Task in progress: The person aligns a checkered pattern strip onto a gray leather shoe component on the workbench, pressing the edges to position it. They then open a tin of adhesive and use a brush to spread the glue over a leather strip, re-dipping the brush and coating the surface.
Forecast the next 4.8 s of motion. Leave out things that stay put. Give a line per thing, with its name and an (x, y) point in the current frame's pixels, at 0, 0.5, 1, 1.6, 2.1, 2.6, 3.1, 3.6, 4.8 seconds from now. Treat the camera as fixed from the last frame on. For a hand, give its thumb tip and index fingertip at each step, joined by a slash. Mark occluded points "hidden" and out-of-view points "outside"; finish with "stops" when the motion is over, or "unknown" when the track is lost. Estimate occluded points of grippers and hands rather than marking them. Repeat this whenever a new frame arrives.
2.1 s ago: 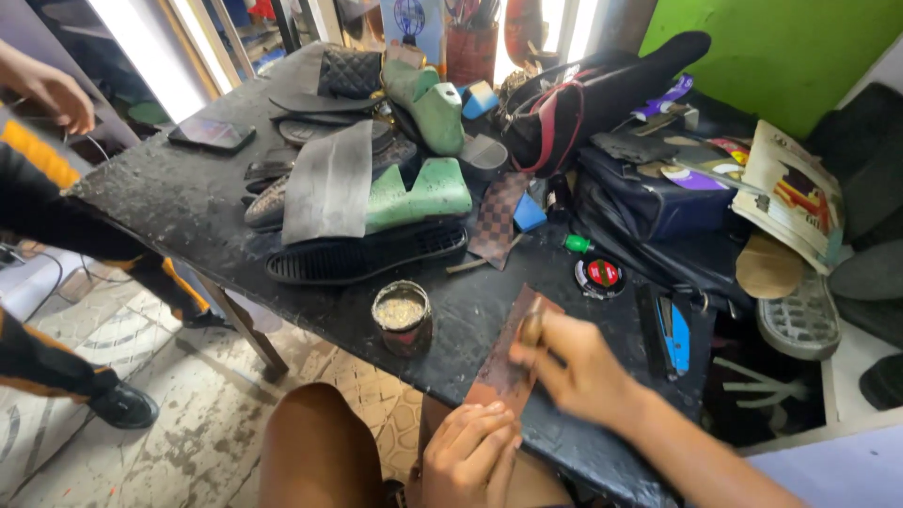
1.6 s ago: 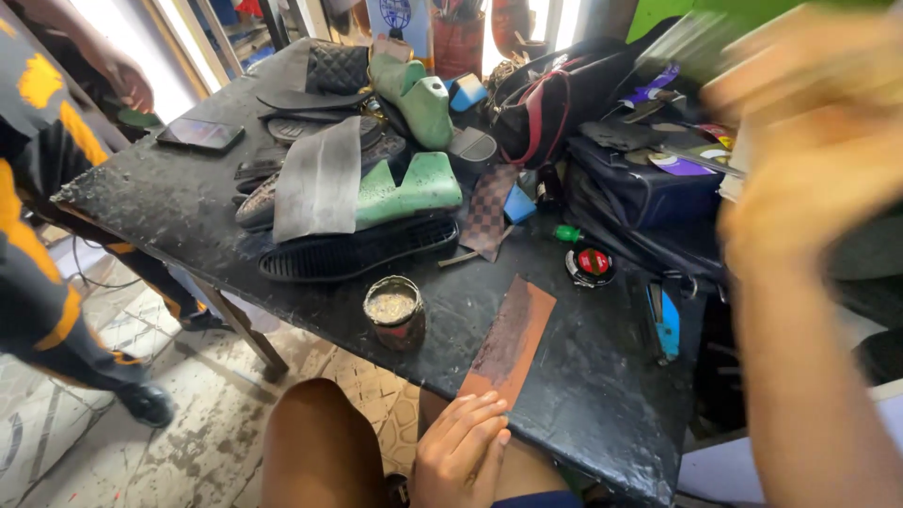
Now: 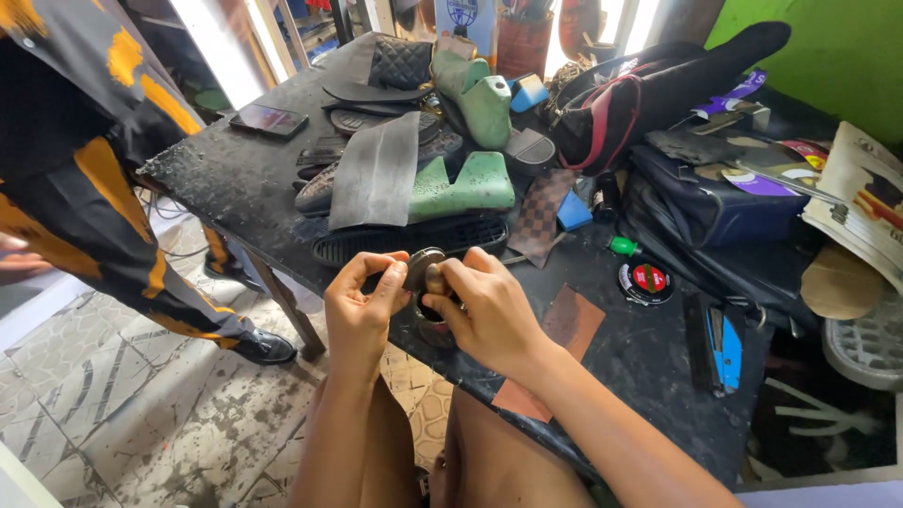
wooden-handled glue brush: (436, 279) (464, 236) (461, 258) (532, 307) (590, 348) (571, 365) (562, 363) (602, 320) (571, 372)
round glue tin lid: (423, 270) (426, 269) (421, 273) (431, 303) (437, 313) stops
brown leather strip: (556, 347) (556, 347) (556, 347) (556, 347) (556, 347) (556, 347) (556, 347) (556, 347) (550, 377)
left hand: (400, 264)/(403, 267) (399, 262)/(404, 268) (399, 266)/(402, 272) (427, 317)/(412, 287) (478, 412)/(472, 395) (498, 425)/(500, 410) (495, 423)/(495, 411) (507, 443)/(507, 433) (566, 321)/(584, 331)
right hand: (426, 301)/(443, 289) (450, 227)/(473, 218) (466, 231)/(468, 243) outside (580, 350)/(586, 340) (551, 378)/(564, 364) (545, 379)/(549, 366) (585, 328)/(590, 317) (551, 396)/(563, 392)

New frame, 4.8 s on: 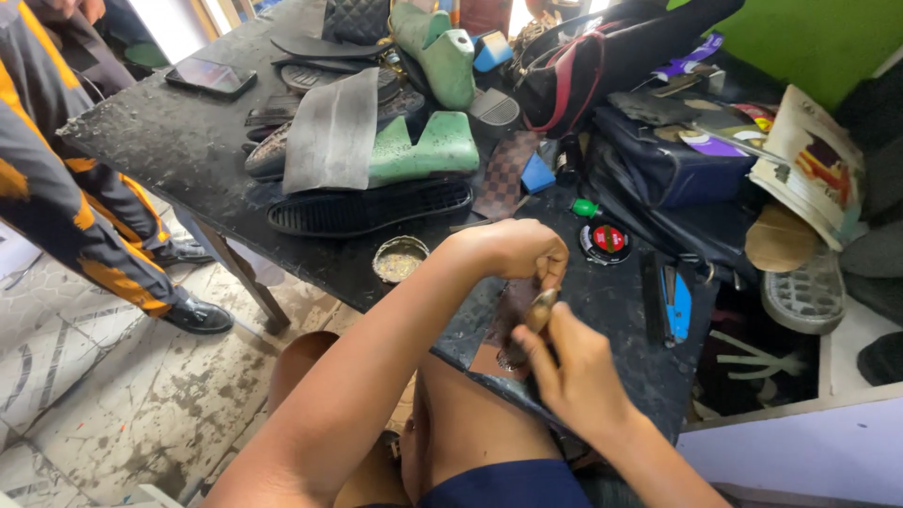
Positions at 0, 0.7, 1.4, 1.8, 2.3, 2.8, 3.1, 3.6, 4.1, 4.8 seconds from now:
wooden-handled glue brush: (535, 317) (538, 322) (529, 318) (595, 304) (592, 321) (564, 334) (567, 330) (557, 310) (534, 299) (505, 322)
brown leather strip: (514, 322) (509, 322) (508, 323) (531, 328) (540, 318) (540, 316) (537, 315) (529, 312) (522, 314) (545, 294)
left hand: (531, 273)/(548, 282) (535, 277)/(550, 288) (538, 274)/(550, 284) (551, 276)/(557, 283) (549, 273)/(556, 280) (546, 273)/(557, 280) (547, 273)/(558, 281) (547, 270)/(558, 279) (546, 277)/(556, 281) (540, 269)/(556, 277)
right hand: (515, 342)/(527, 337) (509, 333)/(525, 338) (503, 330)/(522, 332) (577, 306)/(584, 297) (571, 327)/(584, 320) (540, 347)/(552, 342) (549, 339)/(559, 335) (546, 316)/(561, 315) (527, 323)/(528, 309) (505, 335)/(514, 322)

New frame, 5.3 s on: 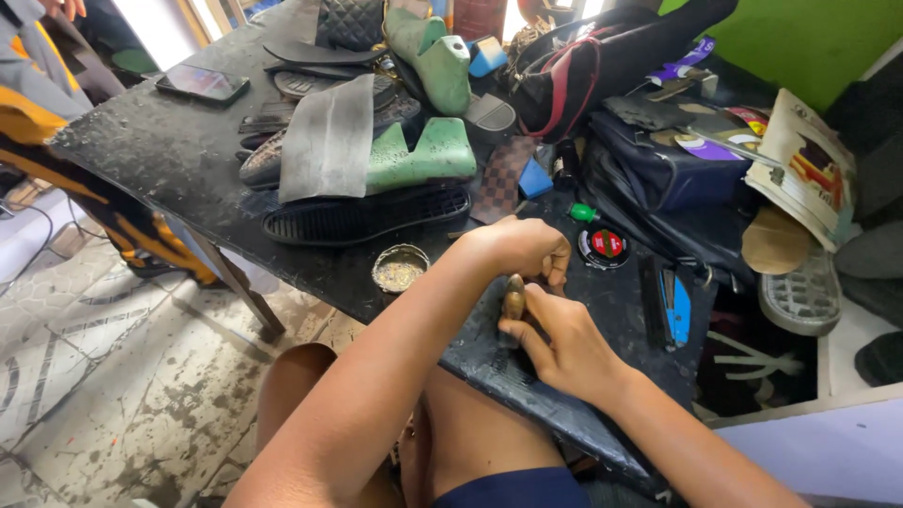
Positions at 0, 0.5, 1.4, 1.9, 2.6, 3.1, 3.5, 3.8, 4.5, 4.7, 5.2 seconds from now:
wooden-handled glue brush: (512, 306) (552, 284) (528, 290) (511, 309) (571, 278) (563, 300) (548, 320) (563, 319) (597, 285) (574, 303) (671, 228)
brown leather strip: (533, 299) (527, 332) (520, 339) (518, 339) (527, 329) (526, 320) (525, 316) (527, 324) (527, 326) (527, 323) (531, 316)
right hand: (505, 331)/(519, 323) (540, 296)/(553, 268) (521, 307)/(531, 289) (507, 324)/(517, 311) (549, 295)/(558, 277) (532, 318)/(551, 307) (526, 331)/(543, 321) (551, 328)/(564, 312) (574, 298)/(584, 280) (561, 320)/(572, 295) (700, 206)/(680, 211)

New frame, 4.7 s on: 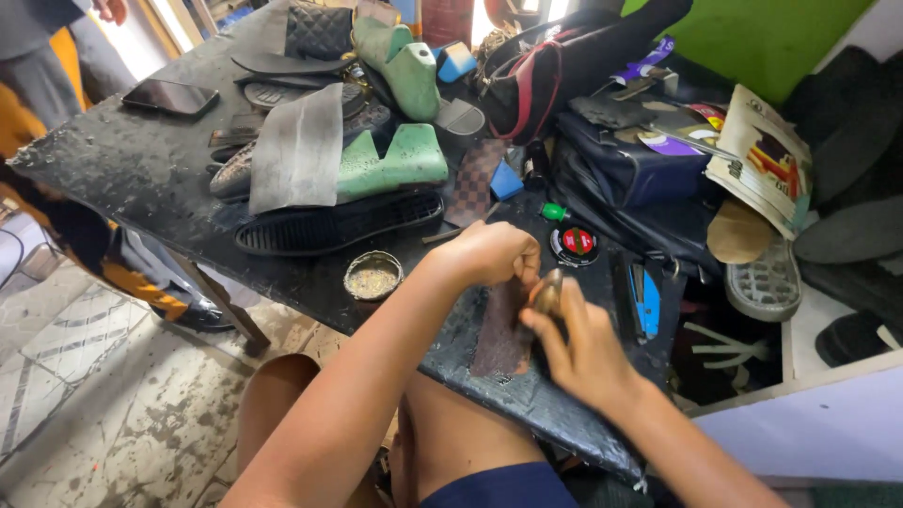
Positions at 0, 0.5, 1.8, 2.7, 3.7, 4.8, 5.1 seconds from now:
wooden-handled glue brush: (545, 299) (631, 222) (419, 221) (364, 241) (401, 212) (579, 263) (549, 270)
round glue tin lid: (372, 279) (372, 279) (367, 241) (352, 236) (351, 238) (376, 271) (376, 271)
brown leather strip: (504, 322) (506, 314) (501, 291) stops
left hand: (510, 270)/(525, 278) (505, 264)/(527, 265) (347, 240)/(343, 252) (330, 228)/(329, 252) (330, 229)/(328, 256) (497, 392)/(493, 382) (542, 409)/(532, 385)
right hand: (532, 316)/(542, 291) (657, 199)/(639, 204) (404, 229)/(420, 208) (354, 262)/(374, 248) (420, 183)/(415, 193) (574, 261)/(580, 255) (542, 280)/(552, 261)

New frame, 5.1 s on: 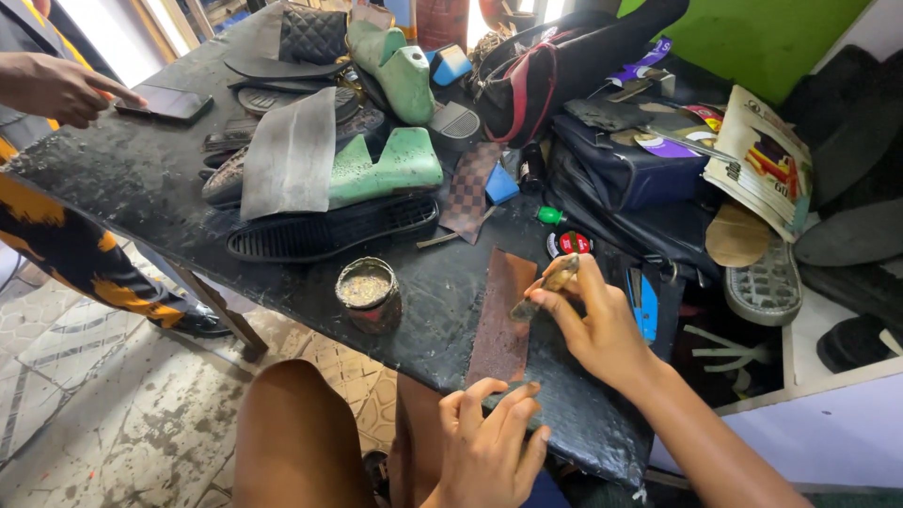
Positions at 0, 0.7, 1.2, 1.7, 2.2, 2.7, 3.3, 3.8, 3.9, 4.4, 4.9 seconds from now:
wooden-handled glue brush: (550, 282) (563, 279) (556, 253) (550, 243) (538, 293) (540, 277) (548, 248) (537, 218) (546, 213) (539, 231) (514, 299)
left hand: (544, 430)/(533, 405) (554, 448)/(545, 412) (551, 442)/(539, 408) stops
right hand: (543, 293)/(554, 273) (557, 287)/(571, 265) (550, 266)/(565, 239) (538, 262)/(552, 230) (529, 315)/(535, 297) (526, 296)/(537, 281) (532, 267)/(543, 252) (525, 237)/(542, 223) (529, 232)/(547, 217) (526, 253)/(538, 243) (506, 325)/(513, 304)

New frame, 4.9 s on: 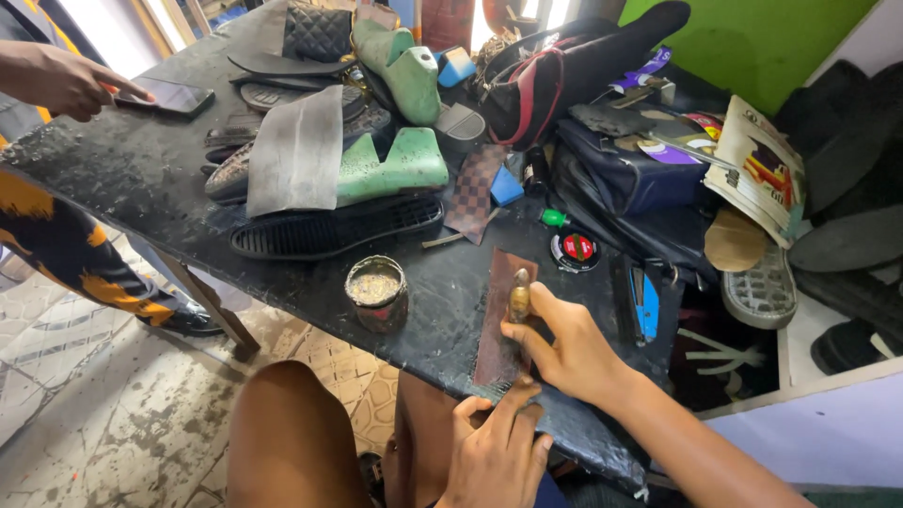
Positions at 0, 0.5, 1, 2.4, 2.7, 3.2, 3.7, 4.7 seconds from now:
wooden-handled glue brush: (518, 303) (593, 222) (537, 349) (523, 368) (523, 366) (523, 360) (550, 335) (551, 337)
left hand: (546, 443)/(538, 409) (544, 465)/(537, 436) (470, 414)/(467, 390) stops
right hand: (509, 329)/(517, 308) (572, 227)/(584, 219) (521, 365)/(531, 358) (523, 388)/(520, 374) (522, 385)/(520, 373) (519, 374)/(518, 362) (533, 356)/(537, 334) (528, 363)/(535, 341)

